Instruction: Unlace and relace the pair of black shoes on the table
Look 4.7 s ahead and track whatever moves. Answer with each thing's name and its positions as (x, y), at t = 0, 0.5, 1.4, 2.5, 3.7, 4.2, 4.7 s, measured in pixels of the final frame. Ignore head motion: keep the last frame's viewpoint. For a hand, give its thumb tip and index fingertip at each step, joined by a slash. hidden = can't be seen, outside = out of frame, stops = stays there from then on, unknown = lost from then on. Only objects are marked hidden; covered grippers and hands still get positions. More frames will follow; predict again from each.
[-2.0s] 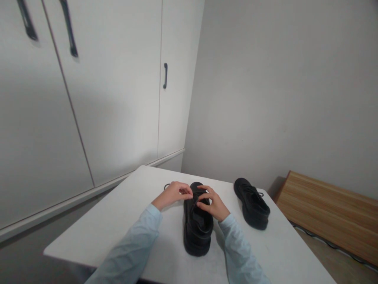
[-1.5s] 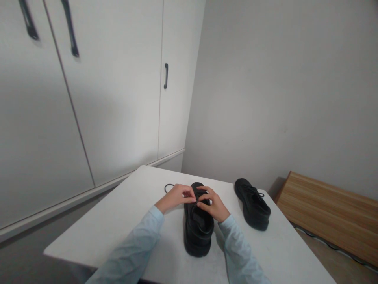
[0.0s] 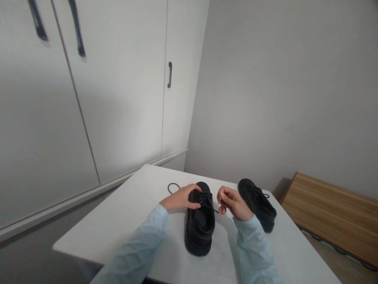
black shoelace: (208, 201) (207, 201) (201, 196) (204, 191) (210, 192) stops
left hand: (199, 207)/(202, 192) (200, 208)/(203, 190) (179, 194)/(183, 193) (200, 187)/(201, 188) (206, 190)/(207, 189) (208, 198)/(207, 197) (208, 198)/(208, 199)
right hand: (220, 193)/(221, 200) (216, 209)/(221, 213) (220, 190)/(220, 189) (209, 189)/(206, 187) (217, 193)/(218, 194) (214, 196)/(214, 199) (212, 196)/(215, 196)

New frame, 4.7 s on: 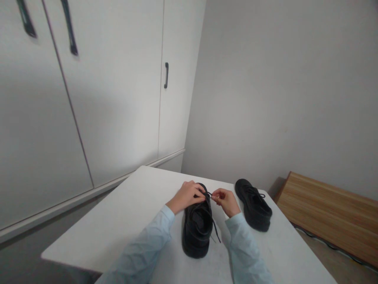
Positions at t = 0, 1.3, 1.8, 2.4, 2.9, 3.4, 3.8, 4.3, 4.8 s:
black shoelace: (207, 196) (208, 197) (209, 195) (207, 194) (202, 195) (197, 192) (196, 192) (197, 198) (197, 199)
left hand: (205, 199)/(205, 200) (206, 197)/(205, 199) (204, 193)/(203, 194) (197, 177)/(196, 182) (182, 167)/(183, 170) (163, 160)/(166, 162) (167, 160)/(169, 161) (196, 197)/(197, 193) (195, 200)/(196, 196)
right hand: (210, 197)/(212, 197) (210, 198)/(211, 200) (211, 193)/(214, 196) (216, 191)/(217, 190) (213, 192)/(216, 196) (209, 191)/(209, 194) (204, 196)/(201, 200) (203, 196)/(198, 199) (201, 197)/(196, 199)

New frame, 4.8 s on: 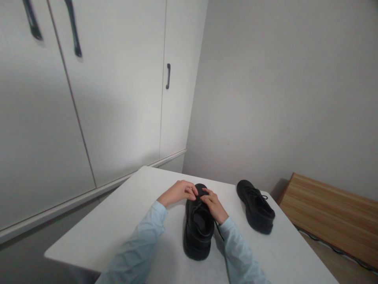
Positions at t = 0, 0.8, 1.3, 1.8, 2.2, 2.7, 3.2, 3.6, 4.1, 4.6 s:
black shoelace: (198, 200) (198, 199) (206, 196) (209, 196) (210, 198) (209, 198) (207, 198) (207, 199) stops
left hand: (196, 200)/(197, 197) (199, 200)/(198, 196) (202, 214)/(206, 189) (199, 213)/(205, 191) (199, 212)/(205, 192) (200, 212)/(205, 192) (200, 212)/(205, 193) (203, 205)/(205, 192) (208, 206)/(206, 203) (208, 209)/(206, 206)
right hand: (203, 198)/(197, 200) (202, 198)/(199, 203) (212, 189)/(209, 194) (240, 181)/(238, 186) (248, 182)/(246, 189) (221, 190)/(219, 186) (209, 197)/(208, 194) (206, 199)/(209, 197) (209, 198)/(209, 202) (207, 201)/(210, 199)

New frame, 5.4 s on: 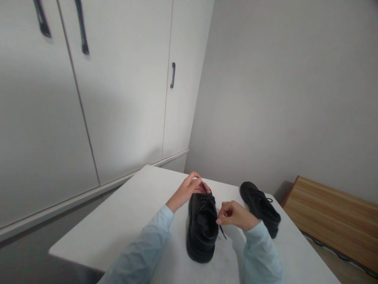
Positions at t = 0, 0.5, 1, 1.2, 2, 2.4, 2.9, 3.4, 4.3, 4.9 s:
left hand: (202, 179)/(202, 182) (200, 178)/(199, 179) (209, 193)/(208, 196) (205, 186)/(203, 191) (205, 193)/(202, 195) (201, 193)/(198, 196) (201, 195)/(199, 196) (209, 198)/(205, 197) (206, 192)/(203, 195) (204, 197)/(202, 192)
right hand: (215, 221)/(219, 222) (216, 214)/(221, 218) (213, 208)/(214, 215) (216, 194)/(217, 199) (209, 194)/(214, 198) (213, 195)/(217, 200) (213, 199)/(218, 202) (210, 196)/(214, 200) (213, 194)/(215, 199) (212, 198)/(217, 194)

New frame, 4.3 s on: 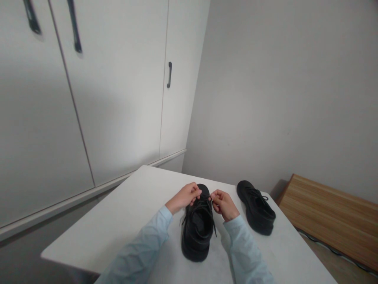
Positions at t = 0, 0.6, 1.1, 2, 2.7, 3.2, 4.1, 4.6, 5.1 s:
left hand: (202, 191)/(200, 194) (201, 196)/(199, 192) (197, 196)/(194, 191) (203, 195)/(202, 194) (205, 201)/(203, 201) (198, 199)/(196, 200) (207, 202)/(202, 200) (202, 197)/(202, 198) (195, 196)/(196, 200)
right hand: (210, 193)/(212, 198) (209, 197)/(214, 193) (212, 200)/(216, 195) (211, 193)/(213, 197) (205, 200)/(208, 202) (211, 198)/(216, 202) (204, 198)/(211, 203) (208, 196)/(214, 202) (212, 201)/(217, 206)

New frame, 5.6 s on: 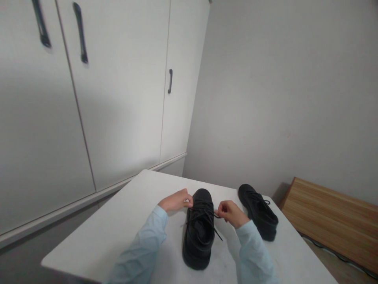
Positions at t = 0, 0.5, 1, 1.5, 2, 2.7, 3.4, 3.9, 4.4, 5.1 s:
left hand: (192, 207)/(192, 209) (192, 204)/(192, 208) (205, 211)/(199, 203) (202, 214)/(199, 212) (206, 205)/(205, 208) (207, 213)/(205, 208) (207, 205)/(204, 203) (204, 203)/(203, 203) (203, 196)/(197, 202) (198, 181)/(199, 189)
right hand: (214, 212)/(220, 216) (215, 212)/(220, 215) (211, 214)/(221, 219) (213, 220)/(213, 221) (208, 205)/(208, 206) (206, 200)/(208, 204) (209, 199)/(212, 202) (212, 200)/(215, 203) (214, 204)/(219, 209) (219, 202)/(223, 210)

